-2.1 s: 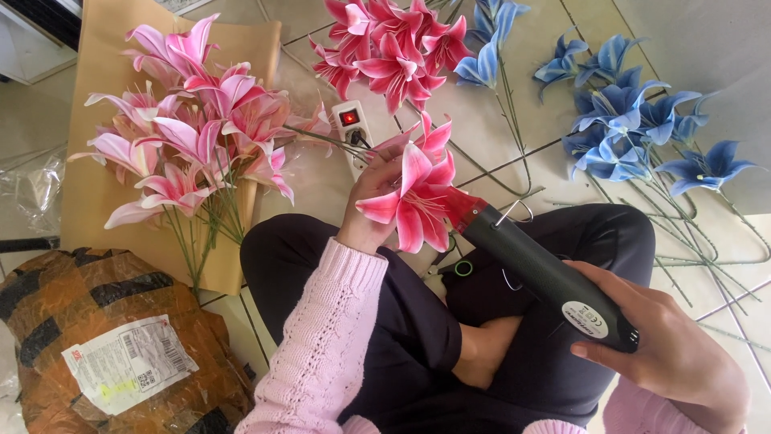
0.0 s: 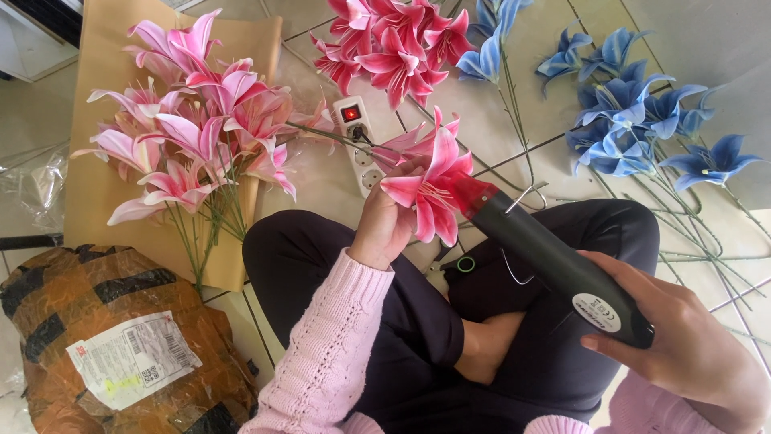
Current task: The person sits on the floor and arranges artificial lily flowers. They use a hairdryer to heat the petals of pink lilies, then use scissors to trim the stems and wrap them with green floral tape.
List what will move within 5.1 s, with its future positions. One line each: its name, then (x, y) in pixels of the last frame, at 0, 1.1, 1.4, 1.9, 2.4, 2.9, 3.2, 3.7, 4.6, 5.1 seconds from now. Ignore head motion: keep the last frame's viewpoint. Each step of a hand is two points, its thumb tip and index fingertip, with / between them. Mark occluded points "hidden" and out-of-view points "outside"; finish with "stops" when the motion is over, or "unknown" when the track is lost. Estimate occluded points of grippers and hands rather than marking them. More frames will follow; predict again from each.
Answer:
black heat gun with red nozzle: (554, 260) (584, 276) (585, 282) (567, 309) (549, 304) (566, 301) (592, 283) (580, 262) (596, 220) (583, 187)
right hand: (591, 350)/(582, 257) (632, 368)/(613, 271) (635, 373)/(612, 278) (632, 391)/(594, 301) (618, 386)/(577, 293) (626, 385)/(595, 293) (641, 374)/(620, 281) (623, 353)/(613, 257) (608, 332)/(625, 232) (586, 282)/(580, 215)

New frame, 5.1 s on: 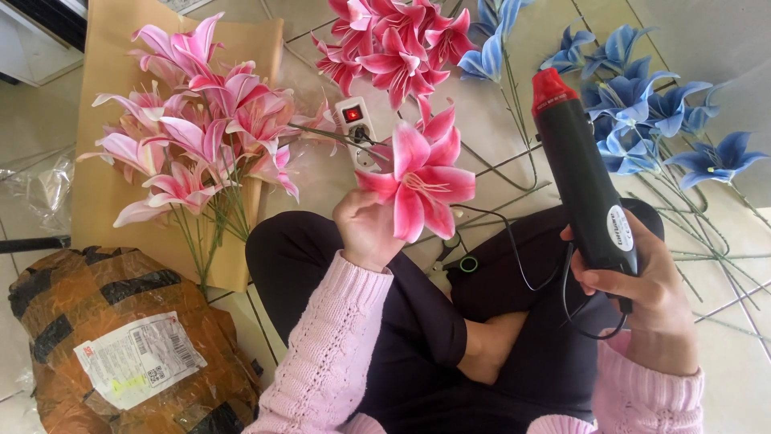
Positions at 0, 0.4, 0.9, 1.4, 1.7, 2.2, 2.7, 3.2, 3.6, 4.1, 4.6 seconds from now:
black heat gun with red nozzle: (585, 187) (524, 178) (447, 149) (407, 148) (455, 146) (530, 250) (498, 250) (498, 250) (496, 251) (506, 257) (523, 257)
deep pink artificial lily stem: (414, 172) (401, 210) (406, 218) (400, 205) (404, 192) (400, 178) (394, 181) stops
left hand: (376, 195)/(386, 171) (373, 193)/(373, 216) (392, 213)/(396, 229) (356, 163)/(372, 162) (385, 162)/(390, 161) (385, 152)/(401, 141) (378, 156)/(392, 150) (380, 156)/(384, 167) (379, 155)/(394, 153) (377, 155)/(388, 161) (378, 162)/(389, 163)
right hand: (589, 283)/(583, 216) (548, 264)/(511, 202) (471, 228)/(452, 196) (459, 255)/(439, 215) (490, 256)/(474, 166) (575, 339)/(562, 254) (545, 335)/(528, 251) (541, 334)/(527, 251) (541, 334)/(526, 251) (554, 341)/(538, 257) (569, 344)/(555, 260)

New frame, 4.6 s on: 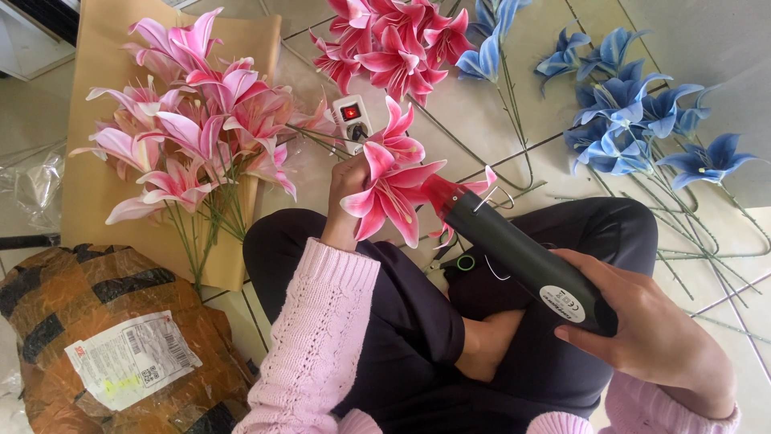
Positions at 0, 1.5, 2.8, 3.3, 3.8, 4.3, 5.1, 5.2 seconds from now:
black heat gun with red nozzle: (520, 256) (524, 261) (456, 113) (458, 109) (457, 116) (443, 120) (552, 109) (553, 155)
deep pink artificial lily stem: (390, 180) (389, 180) (399, 188) (394, 188) (395, 189) (396, 191) (405, 185) (407, 183)
left hand: (375, 159)/(386, 161) (375, 158)/(389, 167) (392, 154)/(409, 166) (395, 150)/(407, 174) (392, 157)/(409, 150) (384, 151)/(406, 148) (392, 153)/(410, 149) (385, 152)/(404, 140)
right hand: (566, 342)/(552, 258) (572, 347)/(556, 261) (446, 233)/(450, 168) (455, 196)/(449, 155) (484, 191)/(445, 142) (466, 183)/(431, 142) (546, 225)/(531, 157) (560, 265)/(551, 195)

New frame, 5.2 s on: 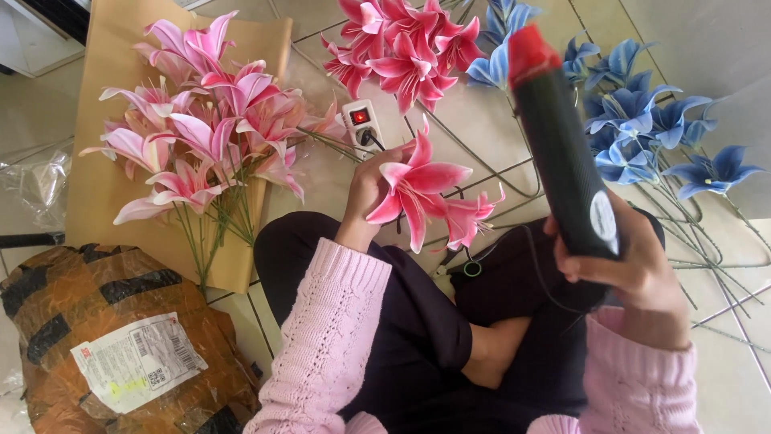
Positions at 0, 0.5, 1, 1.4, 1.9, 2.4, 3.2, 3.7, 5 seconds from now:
black heat gun with red nozzle: (564, 163) (548, 259) (529, 254) (543, 279) (519, 304) (520, 312) (507, 305) (525, 304) (559, 265)
right hand: (569, 273)/(561, 203) (586, 348)/(577, 266) (571, 344)/(558, 260) (595, 361)/(570, 282) (589, 381)/(544, 299) (591, 387)/(543, 307) (578, 382)/(536, 299) (590, 380)/(551, 298) (601, 355)/(591, 273)

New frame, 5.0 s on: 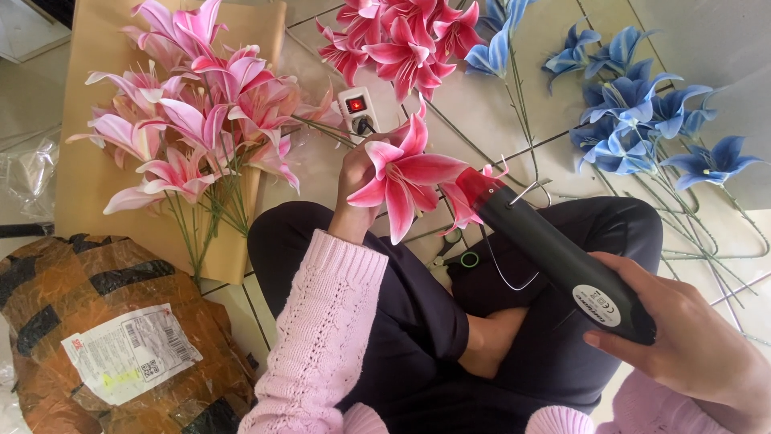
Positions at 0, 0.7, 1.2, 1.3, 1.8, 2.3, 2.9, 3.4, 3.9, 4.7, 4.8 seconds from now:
black heat gun with red nozzle: (557, 256) (549, 258) (559, 122) (527, 116) (491, 99) (488, 91) (470, 112) (477, 106) (469, 109) (447, 118) (447, 118)
left hand: (384, 151)/(401, 137) (382, 150)/(398, 138) (385, 144)/(399, 142) (387, 144)/(401, 140) (379, 143)/(400, 137) (392, 150)/(407, 140) (386, 151)/(390, 148) (386, 148)/(398, 143) (384, 144)/(403, 140) stops
right hand: (597, 345)/(588, 263) (600, 355)/(586, 258) (556, 261)/(545, 176) (522, 244)/(514, 164) (491, 203)/(489, 151) (493, 187)/(485, 141) (484, 185)/(458, 138) (496, 186)/(463, 133) (487, 183)/(455, 135) (469, 174)/(436, 142) (469, 175)/(437, 142)

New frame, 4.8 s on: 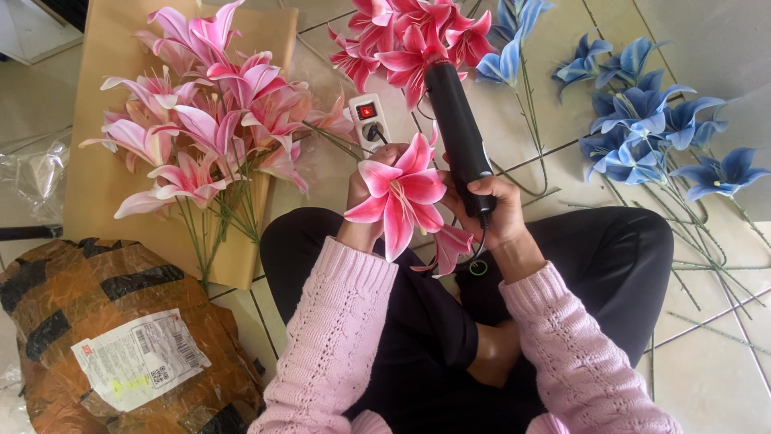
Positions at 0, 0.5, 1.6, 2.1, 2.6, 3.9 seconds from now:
black heat gun with red nozzle: (458, 130) (521, 116) (547, 275) (548, 289) (558, 266) (522, 177)
deep pink artificial lily stem: (402, 193) (413, 193) (401, 197) (404, 194) (404, 192) (394, 180)
left hand: (393, 159)/(415, 150) (404, 153)/(415, 157) (387, 162)/(399, 165) (384, 162)/(400, 163) (378, 159)/(400, 156) (393, 147)/(394, 125)
right hand: (479, 188)/(447, 154) (526, 197)/(500, 140) (602, 363)/(576, 275) (613, 375)/(580, 288) (610, 371)/(590, 268) (540, 255)/(509, 208)

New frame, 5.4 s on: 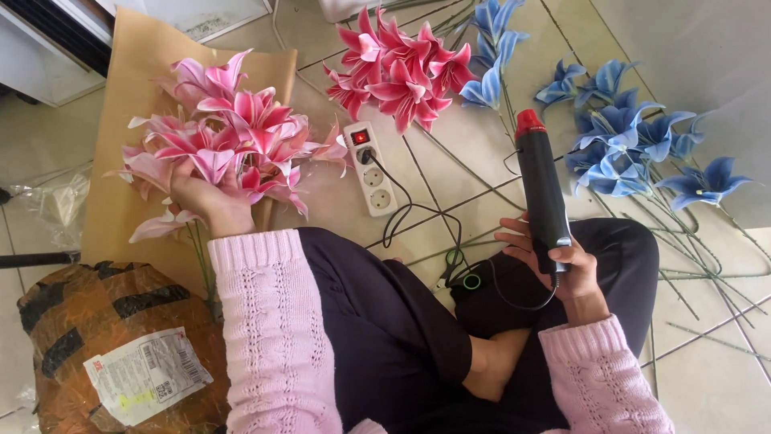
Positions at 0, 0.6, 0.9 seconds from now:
left hand: (184, 149)/(183, 157) (179, 159)/(189, 177) (225, 183)/(254, 201)

